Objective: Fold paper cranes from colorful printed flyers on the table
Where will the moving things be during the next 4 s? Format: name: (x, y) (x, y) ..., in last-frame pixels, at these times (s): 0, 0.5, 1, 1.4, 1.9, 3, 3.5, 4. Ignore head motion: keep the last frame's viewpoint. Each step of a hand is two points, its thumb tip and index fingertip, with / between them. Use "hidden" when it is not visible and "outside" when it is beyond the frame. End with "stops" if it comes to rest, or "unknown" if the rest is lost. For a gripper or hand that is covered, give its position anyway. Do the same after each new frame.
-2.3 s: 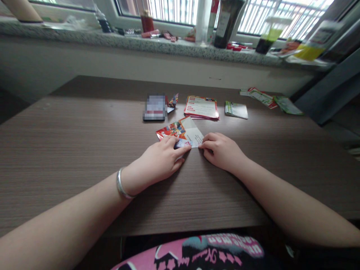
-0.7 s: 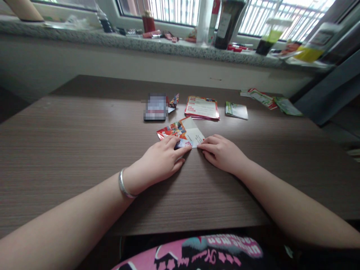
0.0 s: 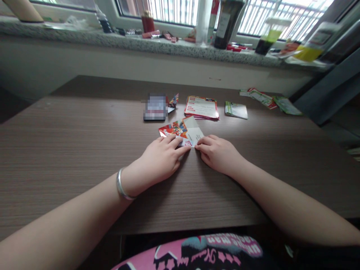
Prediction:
colorful red printed flyer sheet: (183, 132) (184, 134) (184, 134) (184, 134) (186, 132) (190, 146) (191, 148) (201, 141)
left hand: (181, 157)/(190, 147) (171, 151)/(174, 152) (164, 151)/(165, 153) (166, 149)/(165, 151) (184, 160)/(190, 146) (186, 160)/(183, 154) (181, 161)/(191, 147) (183, 161)/(192, 151)
right hand: (201, 152)/(196, 150) (202, 153)/(197, 151) (203, 153)/(197, 151) (203, 153)/(197, 152) (203, 152)/(196, 150) (208, 150)/(199, 144) (203, 167)/(195, 156) (204, 157)/(209, 159)

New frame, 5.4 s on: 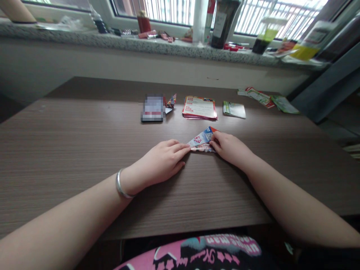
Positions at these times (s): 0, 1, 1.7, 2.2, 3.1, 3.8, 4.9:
left hand: (185, 162)/(193, 149) (185, 160)/(197, 151) (187, 161)/(194, 152) (187, 159)/(191, 151) (187, 160)/(192, 153) (186, 159)/(191, 152) (177, 158)/(184, 156)
right hand: (210, 142)/(212, 145) (199, 150)/(203, 150) (200, 145)/(205, 147) (198, 145)/(203, 145) (196, 147)/(200, 147) stops

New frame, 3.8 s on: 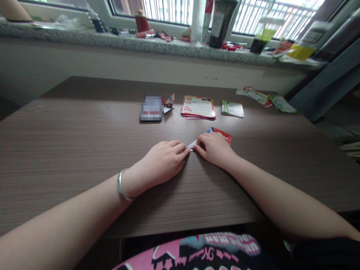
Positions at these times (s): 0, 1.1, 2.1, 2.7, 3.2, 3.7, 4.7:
colorful red printed flyer sheet: (207, 137) (207, 138) (199, 133) (199, 133) (200, 133) (200, 134) (201, 135)
left hand: (186, 159)/(191, 153) (177, 159)/(183, 156) (184, 162)/(186, 154) (183, 160)/(188, 154) (181, 159)/(187, 154) (179, 159)/(186, 155) (180, 157)/(181, 159)
right hand: (194, 146)/(199, 148) (195, 147)/(201, 148) (195, 153)/(187, 152) (198, 155)/(188, 153) (201, 150)/(195, 150) (217, 142)/(211, 144) (224, 139)/(218, 143)

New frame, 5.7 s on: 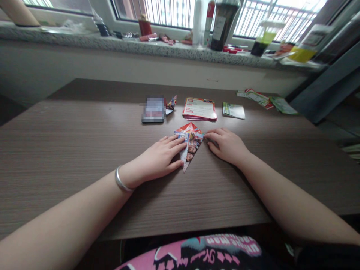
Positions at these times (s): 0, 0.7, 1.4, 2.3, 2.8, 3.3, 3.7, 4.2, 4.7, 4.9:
colorful red printed flyer sheet: (190, 143) (190, 146) (189, 152) (191, 151) (191, 152) (190, 152) (191, 150) (190, 143) stops
left hand: (183, 162)/(188, 145) (183, 159)/(188, 150) (182, 156)/(183, 154) (179, 144)/(181, 142) (180, 155)/(188, 151) (174, 155)/(175, 154) (168, 157)/(169, 155) (166, 151)/(164, 154) (176, 147)/(165, 151) (177, 146)/(164, 151)
right hand: (209, 142)/(204, 138) (203, 144)/(200, 138) (204, 151)/(199, 144) (203, 152)/(199, 137) (204, 150)/(196, 142) (209, 158)/(198, 152) (212, 153)/(205, 152) (215, 148)/(213, 152) (205, 142)/(214, 148) (202, 143)/(213, 148)

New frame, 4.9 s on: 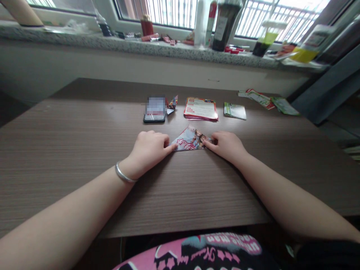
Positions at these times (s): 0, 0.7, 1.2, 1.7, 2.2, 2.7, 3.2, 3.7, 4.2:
left hand: (178, 144)/(165, 149) (167, 151)/(164, 151) (177, 149)/(181, 150) (184, 159)/(190, 159) (186, 159)/(191, 158) (188, 162)/(197, 157) (186, 161)/(197, 157) (189, 160)/(197, 156) (191, 162)/(199, 154)
right hand: (203, 142)/(214, 147) (211, 145)/(217, 147) (211, 145)/(207, 147) (209, 150)/(205, 149) (206, 152)/(201, 152) (203, 148)/(201, 148) (201, 143)/(200, 145) (203, 139)/(204, 138) (204, 135)/(203, 135)

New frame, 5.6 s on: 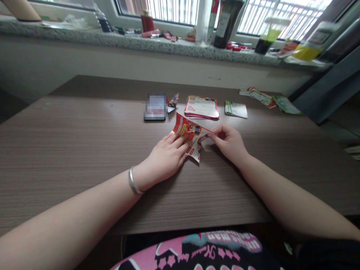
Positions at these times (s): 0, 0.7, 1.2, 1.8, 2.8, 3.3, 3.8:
colorful red printed flyer sheet: (191, 137) (188, 139) (190, 138) (191, 143) (192, 149) (194, 149) (194, 144)
left hand: (191, 154)/(194, 144) (190, 159)/(191, 149) (187, 155)/(186, 135) (187, 150)/(198, 131) (195, 168)/(198, 131) (196, 167)/(201, 130) (189, 149)/(196, 124)
right hand: (207, 134)/(211, 136) (205, 145)/(206, 147) (204, 142)/(208, 143) (202, 147)/(199, 146) (204, 147)/(204, 146) (202, 145)/(207, 144) (202, 145)/(205, 143)

